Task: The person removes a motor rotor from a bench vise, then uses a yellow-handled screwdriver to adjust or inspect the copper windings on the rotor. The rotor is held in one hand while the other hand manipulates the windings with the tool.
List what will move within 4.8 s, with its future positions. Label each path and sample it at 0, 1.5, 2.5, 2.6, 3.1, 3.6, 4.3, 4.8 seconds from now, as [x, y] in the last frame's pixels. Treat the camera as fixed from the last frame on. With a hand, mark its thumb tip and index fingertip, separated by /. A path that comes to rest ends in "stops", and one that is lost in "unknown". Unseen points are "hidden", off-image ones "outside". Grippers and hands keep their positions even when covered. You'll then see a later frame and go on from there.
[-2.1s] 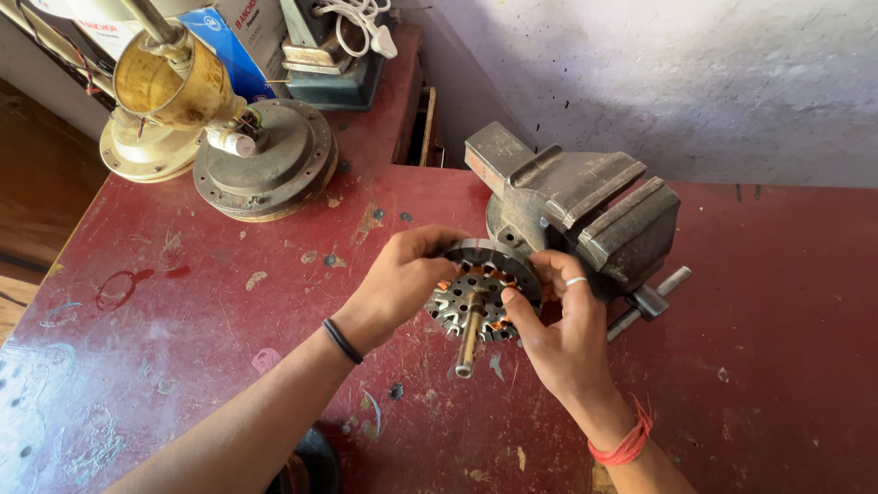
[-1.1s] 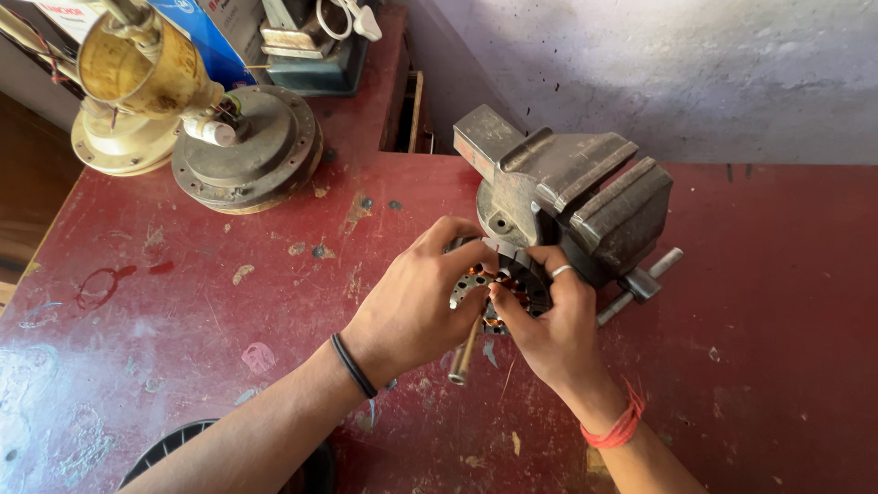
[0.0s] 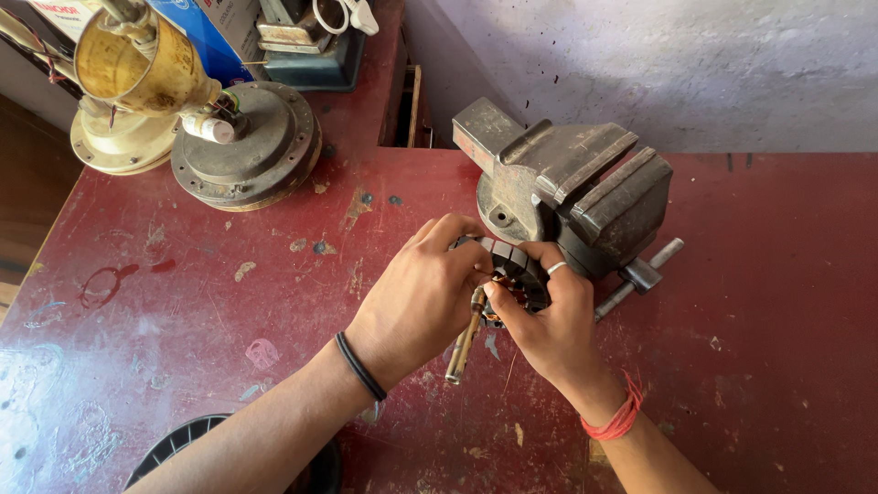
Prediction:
left hand: [474, 276]/[482, 268] [493, 298]/[523, 242] [480, 286]/[508, 243] [478, 280]/[500, 252] [488, 284]/[500, 267] [488, 284]/[492, 275] [485, 286]/[493, 279] [496, 300]/[501, 280]
right hand: [491, 283]/[508, 259] [507, 289]/[514, 285] [503, 283]/[522, 278] [501, 278]/[527, 275] [501, 280]/[528, 277] [498, 285]/[524, 285] [499, 287]/[525, 282] [506, 286]/[528, 275]

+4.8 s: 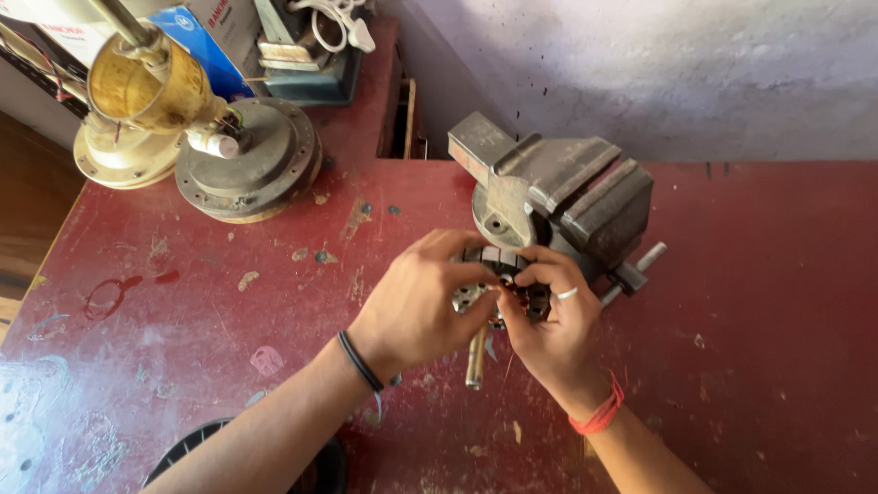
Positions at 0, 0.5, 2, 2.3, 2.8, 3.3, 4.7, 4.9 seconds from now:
round motor rotor with copper windings and shaft: [495, 288] [485, 293] [474, 298] [473, 288] [478, 289] [477, 289] [477, 294] [474, 297]
yellow-handled screwdriver: hidden hidden hidden hidden hidden hidden [626, 392] [643, 422]
left hand: [489, 298]/[493, 279] [481, 289]/[490, 251] [464, 290]/[476, 252] [457, 283]/[468, 243] [472, 278]/[472, 248] [476, 278]/[471, 251] [473, 289]/[472, 256] [476, 296]/[471, 260]
right hand: [499, 286]/[519, 275] [486, 287]/[510, 277] [517, 309]/[541, 258] [483, 290]/[500, 266] [486, 284]/[501, 266] [486, 283]/[499, 268] [611, 391]/[659, 380] [632, 426]/[641, 409]

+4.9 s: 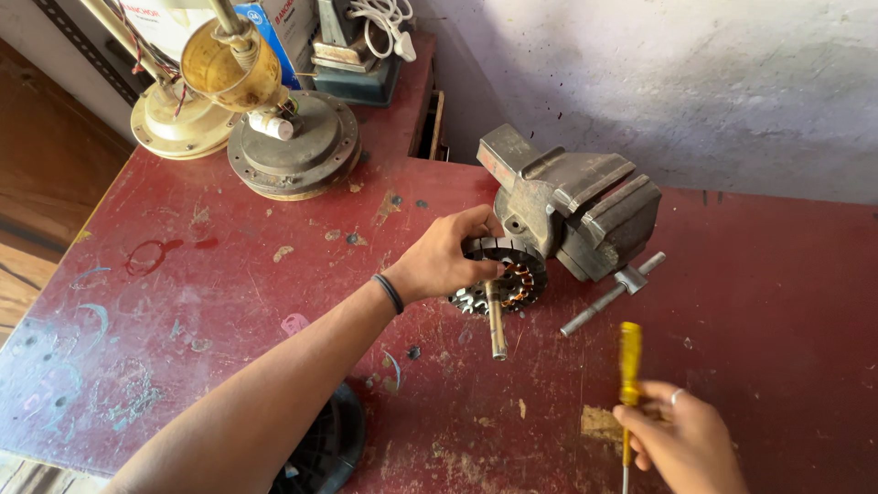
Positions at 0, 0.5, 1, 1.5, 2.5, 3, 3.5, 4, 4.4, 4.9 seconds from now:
yellow-handled screwdriver: [628, 409] [702, 226] [652, 179] [641, 184] [639, 188] [643, 190] [634, 188] [628, 201] [633, 196] [611, 237]
left hand: [499, 273]/[497, 242] [501, 272]/[505, 232] [500, 270]/[513, 233] [502, 267]/[510, 230] [503, 266]/[512, 226] [502, 264]/[513, 226] [505, 264]/[514, 227] [507, 259]/[511, 228] [505, 259]/[511, 227] [500, 254]/[504, 227]
right hand: [619, 410]/[627, 399] [677, 237]/[687, 197] [603, 193]/[614, 191] [584, 204]/[609, 188] [590, 204]/[607, 190] [592, 206]/[609, 197] [585, 206]/[600, 193] [576, 218]/[584, 206] [583, 211]/[592, 198] [553, 246]/[563, 233]

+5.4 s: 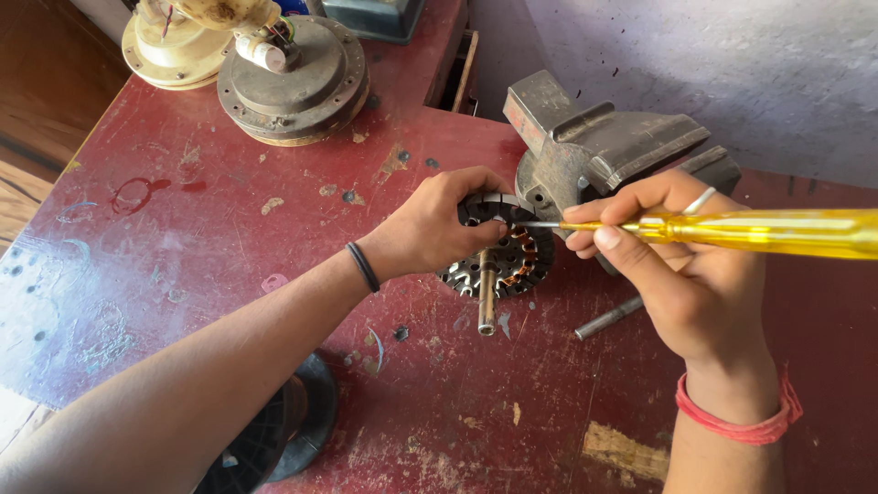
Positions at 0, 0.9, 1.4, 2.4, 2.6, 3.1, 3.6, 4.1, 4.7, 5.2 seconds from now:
yellow-handled screwdriver: [686, 229] [668, 239] [649, 251] [715, 185] [716, 184] [709, 183] [673, 185] [673, 187] [590, 283] [664, 209]
right hand: [604, 227]/[607, 216] [610, 223]/[599, 227] [591, 231]/[579, 238] [627, 194]/[645, 182] [624, 196]/[642, 182] [620, 195]/[644, 181] [594, 197]/[617, 182] [593, 202]/[615, 183] [532, 259]/[550, 259] [584, 215]/[618, 191]

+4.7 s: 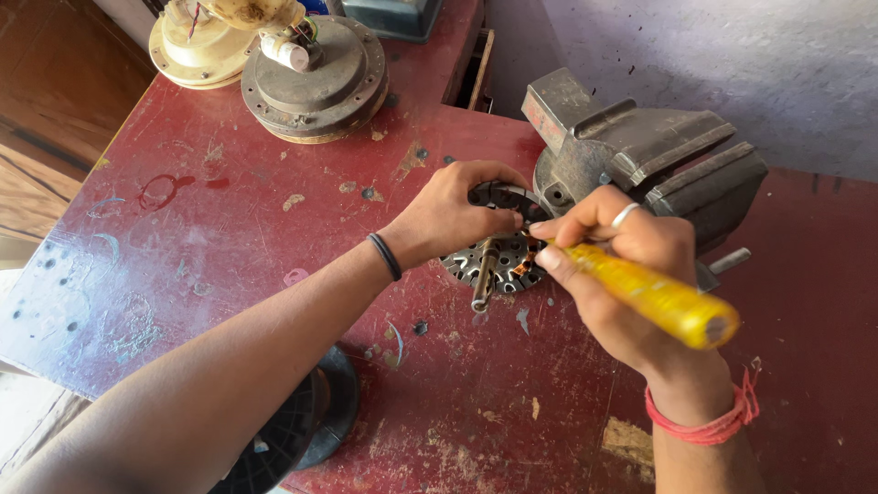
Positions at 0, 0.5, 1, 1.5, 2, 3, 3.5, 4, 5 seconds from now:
yellow-handled screwdriver: [604, 270] [678, 197] [653, 202] [666, 210] [671, 174] [647, 180] [658, 176] [700, 162] [663, 176]
left hand: [511, 222]/[519, 191] [509, 223]/[510, 192] [509, 223]/[510, 189] [484, 205]/[504, 189] [492, 213]/[509, 193] [484, 193]/[502, 190] [501, 199]/[496, 190] [509, 205]/[488, 212] [494, 218]/[496, 205]
right hand: [546, 248]/[564, 247] [597, 204]/[632, 179] [578, 212]/[586, 200] [590, 213]/[611, 195] [604, 198]/[631, 177] [583, 190]/[607, 173] [589, 188]/[617, 159] [631, 178]/[660, 138] [603, 189]/[629, 166]

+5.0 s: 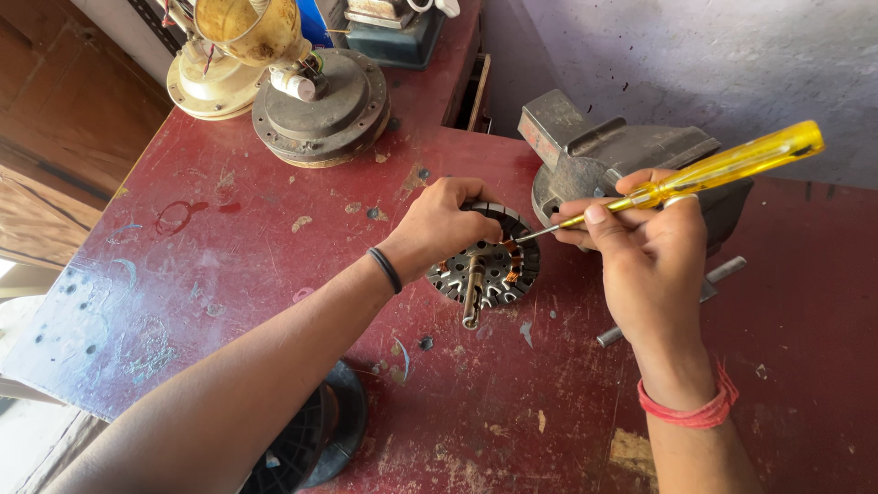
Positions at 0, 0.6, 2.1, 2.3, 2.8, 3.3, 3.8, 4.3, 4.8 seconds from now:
round motor rotor with copper windings and shaft: [483, 257] [484, 255] [519, 257] [523, 257] [528, 251] stops
yellow-handled screwdriver: [656, 192] [604, 222] [687, 193] [695, 187] [686, 184] [683, 185] [598, 244] [669, 191] [637, 206]
left hand: [494, 235]/[496, 221] [495, 230]/[497, 214] [499, 253]/[541, 204] [502, 263]/[547, 210] [504, 254]/[542, 188] [507, 258]/[546, 198] [495, 242]/[524, 188] [496, 245]/[525, 190] [504, 249]/[537, 191]
right hand: [598, 206]/[623, 183] [557, 227]/[565, 220] [613, 213]/[633, 193] [613, 204]/[642, 181] [607, 202]/[636, 179] [609, 203]/[637, 179] [554, 231]/[561, 229] [601, 203]/[630, 172] [581, 210]/[593, 205]

